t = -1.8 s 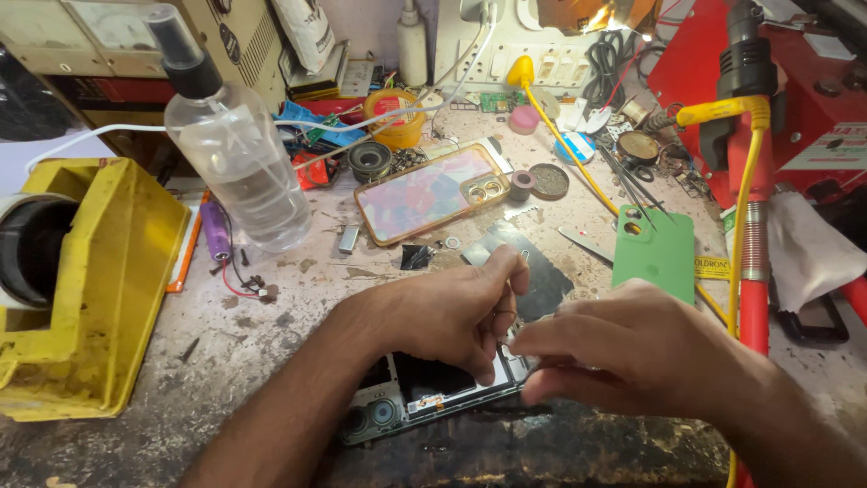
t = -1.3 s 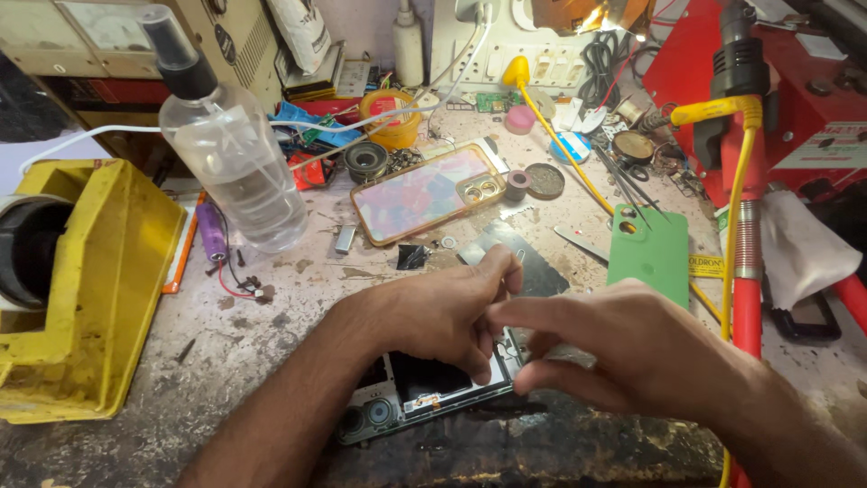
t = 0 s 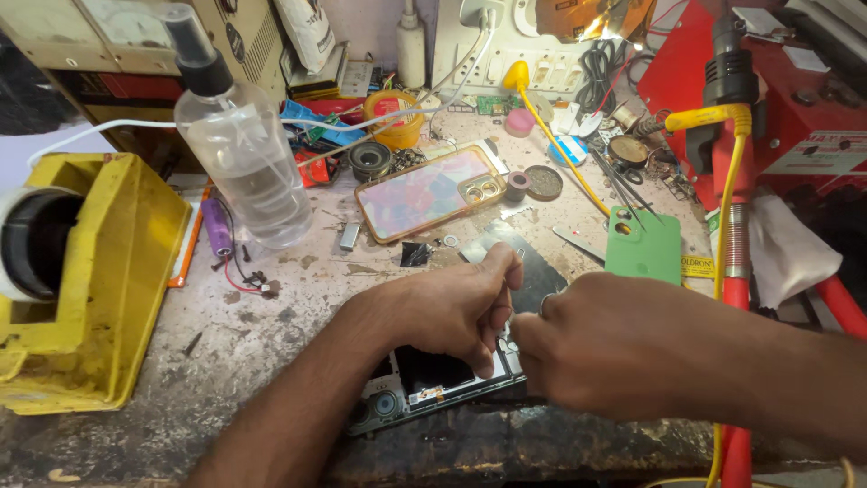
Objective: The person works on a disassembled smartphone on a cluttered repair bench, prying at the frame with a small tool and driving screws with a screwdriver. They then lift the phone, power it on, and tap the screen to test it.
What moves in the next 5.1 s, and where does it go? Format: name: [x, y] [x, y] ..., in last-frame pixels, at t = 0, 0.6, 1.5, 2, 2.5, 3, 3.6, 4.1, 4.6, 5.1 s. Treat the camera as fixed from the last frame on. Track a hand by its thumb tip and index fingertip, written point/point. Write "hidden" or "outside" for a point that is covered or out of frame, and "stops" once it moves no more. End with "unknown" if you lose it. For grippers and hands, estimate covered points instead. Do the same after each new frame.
orange precision screwdriver: hidden [542, 269] [589, 201] [594, 197] [605, 205] [629, 207] [616, 208] [617, 211] [619, 204] [614, 209]
left hand: [485, 377]/[510, 290] [486, 349]/[508, 280] [498, 314]/[494, 321] [490, 313]/[486, 318] [508, 242]/[478, 227] [512, 257]/[481, 198] [514, 256]/[491, 192] [506, 243]/[481, 174] [507, 237]/[473, 154] [508, 234]/[479, 162]
right hand: [568, 375]/[576, 357] [530, 275]/[551, 264] [577, 205]/[590, 173] [575, 204]/[578, 174] [599, 201]/[652, 141] [617, 210]/[690, 154] [605, 212]/[668, 148] [605, 216]/[675, 170] [612, 201]/[681, 161] [604, 201]/[670, 185]

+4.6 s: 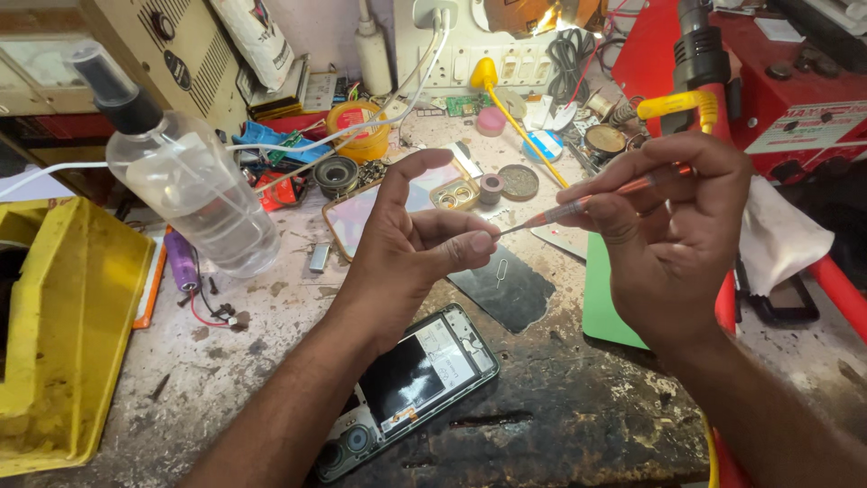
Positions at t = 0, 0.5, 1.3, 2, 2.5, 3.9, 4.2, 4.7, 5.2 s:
orange precision screwdriver: [596, 201] [593, 205] [603, 209] [626, 214] [618, 212] [523, 304] [522, 305] hidden hidden
left hand: [486, 244]/[447, 159] [489, 239]/[454, 167] [496, 237]/[453, 177] [485, 233]/[456, 167] [500, 246]/[450, 194] [485, 342]/[527, 277] [480, 349]/[523, 301] [480, 355]/[514, 233] [471, 348]/[489, 235]
right hand: [588, 198]/[655, 150] [582, 198]/[649, 176] [582, 205]/[661, 169] [605, 207]/[680, 177] [588, 211]/[671, 162] [511, 333]/[500, 255] [509, 340]/[498, 268] [501, 370]/[467, 315] [512, 375]/[476, 325]

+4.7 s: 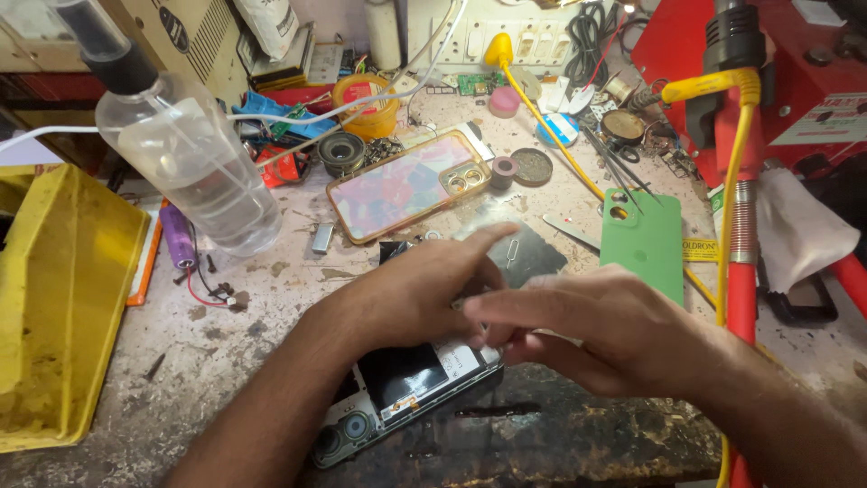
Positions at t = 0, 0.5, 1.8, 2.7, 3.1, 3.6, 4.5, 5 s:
smartphone with back cover removed: [402, 382] [401, 377] [403, 374] [386, 352] [428, 233] [474, 202] [481, 198] [495, 164]
orange precision screwdriver: hidden hidden hidden [553, 205] [514, 254] [463, 317] hidden hidden
left hand: [482, 343]/[522, 220] [473, 336]/[496, 222] [474, 340]/[500, 233] [345, 414]/[303, 324] [393, 217]/[353, 198] [409, 190]/[432, 164] [486, 434]/[458, 369] [451, 190]/[468, 163]
right hand: [506, 360]/[474, 303] [516, 365]/[481, 313] [508, 368]/[468, 309] [524, 212]/[526, 185] [486, 275]/[458, 237] [544, 188]/[473, 227] [555, 173]/[494, 219] [557, 173]/[498, 185]

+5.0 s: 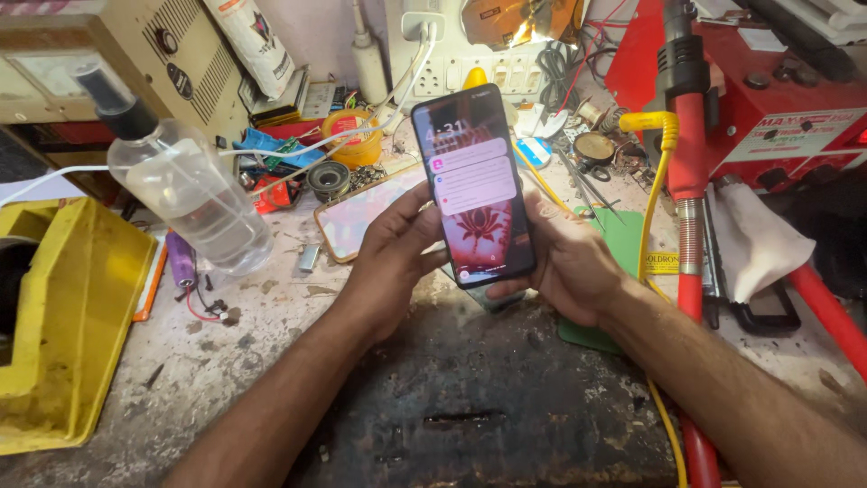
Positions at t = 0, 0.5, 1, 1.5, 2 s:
smartphone with back cover removed: [473, 186] [489, 217] stops
left hand: [437, 211]/[456, 185] [447, 239]/[465, 216] stops
right hand: [537, 192]/[484, 205] [534, 212]/[492, 230] [516, 256]/[485, 218] [503, 287]/[486, 221] [528, 266]/[484, 219]

